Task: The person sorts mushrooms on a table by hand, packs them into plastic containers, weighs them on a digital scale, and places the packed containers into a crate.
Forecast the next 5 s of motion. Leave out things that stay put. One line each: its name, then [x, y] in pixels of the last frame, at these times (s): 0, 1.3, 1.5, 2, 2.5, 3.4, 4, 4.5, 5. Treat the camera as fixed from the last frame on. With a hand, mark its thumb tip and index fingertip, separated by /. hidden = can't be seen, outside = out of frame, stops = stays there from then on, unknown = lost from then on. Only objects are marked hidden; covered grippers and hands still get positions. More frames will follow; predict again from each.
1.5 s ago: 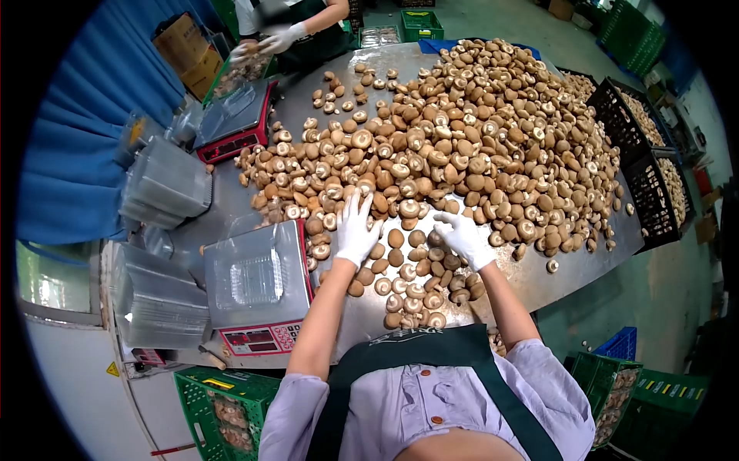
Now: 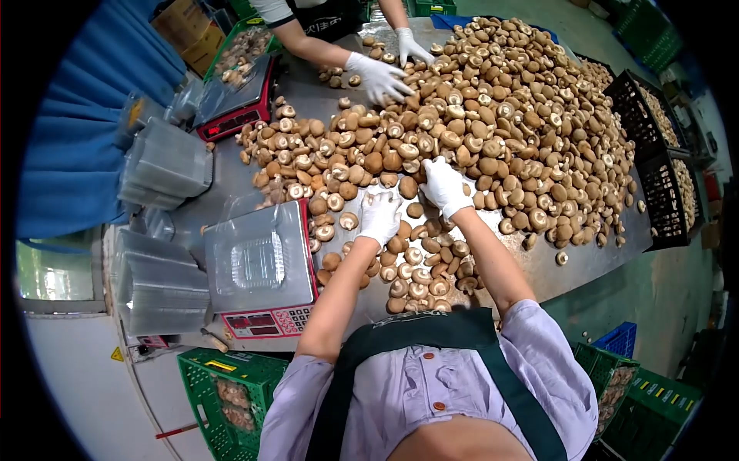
handful of brown mushrooms: hidden [356, 251] [362, 276] [399, 296] [377, 286] [403, 282] [406, 276] [379, 268] [252, 265]
left hand: [398, 215]/[398, 200] [339, 244]/[353, 234] [353, 256]/[364, 258] [403, 283]/[417, 274] [373, 266]/[379, 254] [397, 264]/[417, 255] [384, 253]/[422, 252] [343, 250]/[384, 244] [260, 265]/[236, 250]
right hand: [425, 182]/[427, 164] [427, 204]/[428, 203] [425, 180]/[425, 172] [430, 183]/[431, 177] [421, 186]/[420, 175] [449, 214]/[429, 214] [425, 246]/[404, 241] [447, 239]/[426, 236] [442, 245]/[435, 236]

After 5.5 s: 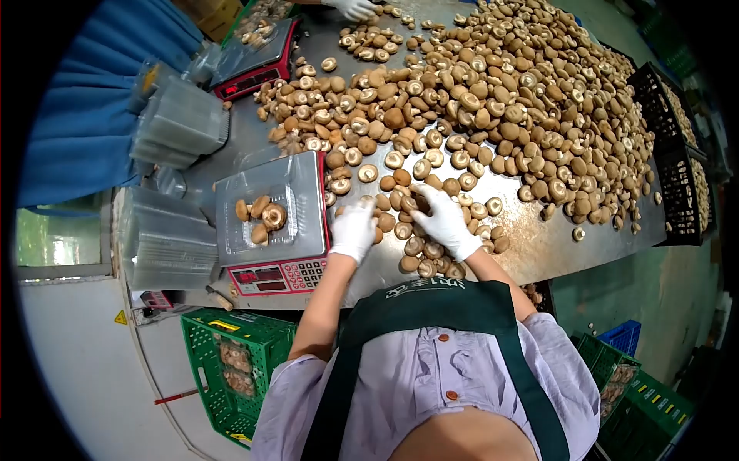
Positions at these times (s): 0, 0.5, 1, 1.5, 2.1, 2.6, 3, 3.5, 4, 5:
handful of brown mushrooms: hidden [365, 226] [366, 214] [391, 245] [395, 244] [386, 231] [397, 225] [245, 216] [252, 228] [252, 228]
left hand: [373, 216]/[369, 197] [366, 212]/[370, 211] [375, 213]/[371, 194] [394, 229]/[414, 220] [383, 217]/[410, 216] [368, 213]/[403, 198] [370, 206]/[407, 194] [251, 203]/[230, 198] [340, 207]/[333, 191] [396, 223]/[395, 214]
right hand: [414, 213]/[416, 190] [436, 210]/[439, 195] [436, 176]/[438, 162] [417, 179]/[424, 172] [416, 151]/[416, 136] [438, 164]/[430, 164] [443, 209]/[436, 204] [485, 205]/[480, 201] [463, 196]/[462, 192] [428, 183]/[427, 170]

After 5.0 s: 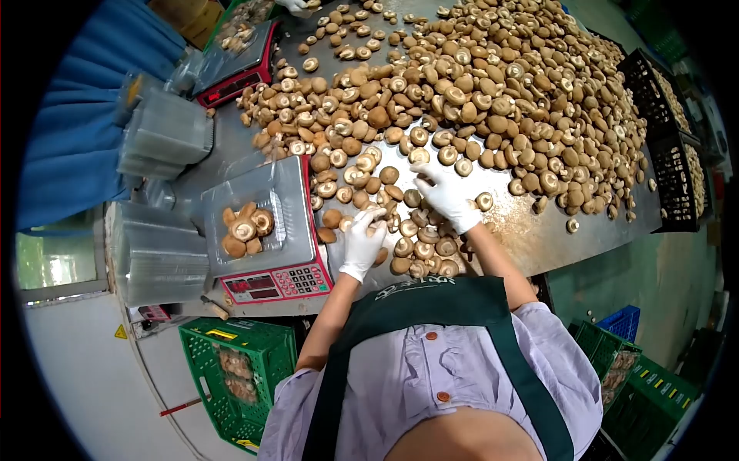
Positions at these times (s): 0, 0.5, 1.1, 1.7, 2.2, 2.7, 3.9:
handful of brown mushrooms: hidden hidden [334, 210] [376, 218] [393, 231] [402, 233] [381, 234]
left hand: [384, 225]/[383, 215] [395, 240]/[395, 231] [341, 213]/[339, 211] [359, 206]/[380, 202] [384, 214]/[400, 217] [391, 212]/[415, 210] [391, 232]/[382, 207]
right hand: [414, 182]/[413, 169] [454, 220]/[454, 212] [461, 193]/[462, 189] [447, 204]/[450, 183] [417, 162]/[416, 152] [453, 150]/[459, 147] [408, 177]/[405, 159]

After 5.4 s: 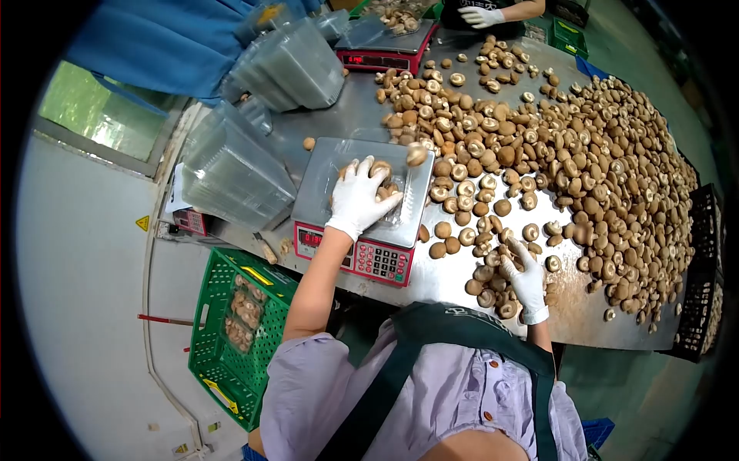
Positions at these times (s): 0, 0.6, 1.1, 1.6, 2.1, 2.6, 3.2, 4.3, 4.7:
round brown mushroom: hidden hidden hidden [482, 218] [455, 173] [365, 171] stops
left hand: [397, 195]/[384, 171] [302, 170]/[305, 165] [299, 172]/[300, 166] [356, 176]/[356, 159] [332, 174]/[327, 158] [330, 194]/[326, 170] [322, 128]/[330, 125] [320, 204]/[318, 185] [329, 216]/[326, 199]
right hand: [503, 260]/[511, 238] [482, 240]/[485, 227] [459, 215]/[464, 209] [471, 210]/[479, 203] [452, 172]/[457, 156] [374, 156]/[373, 144] [443, 171]/[441, 164] [356, 269]/[386, 243] [405, 211]/[410, 218]

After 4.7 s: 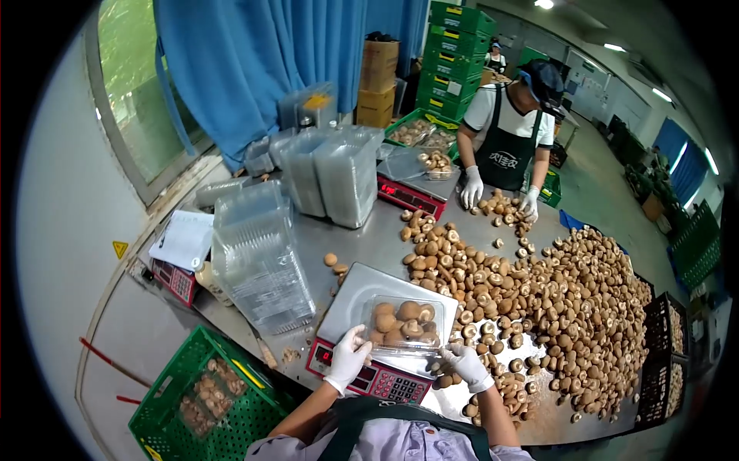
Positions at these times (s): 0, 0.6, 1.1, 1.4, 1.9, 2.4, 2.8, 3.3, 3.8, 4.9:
clear plastic clamshell container: [405, 326] [410, 330] [358, 385] [326, 398] [219, 412] [265, 409] [265, 410] [265, 410] [265, 410] hidden
clear plastic clamshell container: hidden hidden hidden hidden hidden hidden hidden hidden [249, 217] [389, 329]
left hand: [370, 344]/[364, 327] [369, 354]/[367, 346] [337, 385]/[316, 364] [294, 408]/[269, 374] [213, 404]/[221, 397] [256, 402]/[260, 408] [208, 341]/[201, 331] [236, 258]/[239, 251] [221, 199]/[219, 190] [384, 356]/[383, 346]
right hand: [442, 349]/[439, 355] [444, 353]/[447, 351] [410, 363]/[405, 363] [363, 391]/[360, 378] [327, 417]/[325, 414] [364, 408]/[364, 408] [380, 401]/[381, 400] [408, 414]/[407, 410] [430, 425]/[428, 422] [522, 423]/[521, 421]

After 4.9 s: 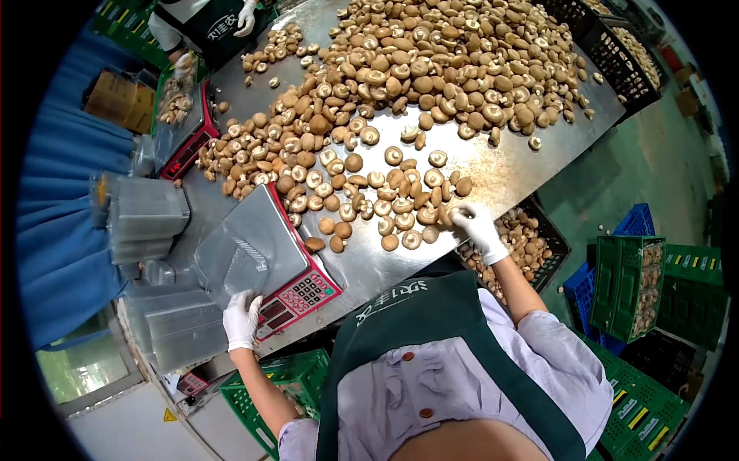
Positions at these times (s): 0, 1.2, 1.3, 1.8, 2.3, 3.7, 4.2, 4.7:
small heap of loose mushrooms: [416, 204] [416, 204] [416, 204] [399, 202] [413, 189] [407, 191] [399, 196] [404, 189]
left hand: [255, 296]/[248, 290] [380, 225]/[362, 206] [361, 223]/[339, 210] [405, 210]/[380, 189] [357, 171]/[322, 154] [352, 185]/[343, 170] [328, 215]/[317, 207] [363, 167]/[354, 154]
right hand: [454, 214]/[452, 211] [424, 150]/[416, 146] [408, 147]/[405, 145] [371, 169]/[360, 165] [436, 135]/[423, 121] [389, 142]/[373, 139] [379, 118]/[357, 119] [369, 149]/[364, 155]

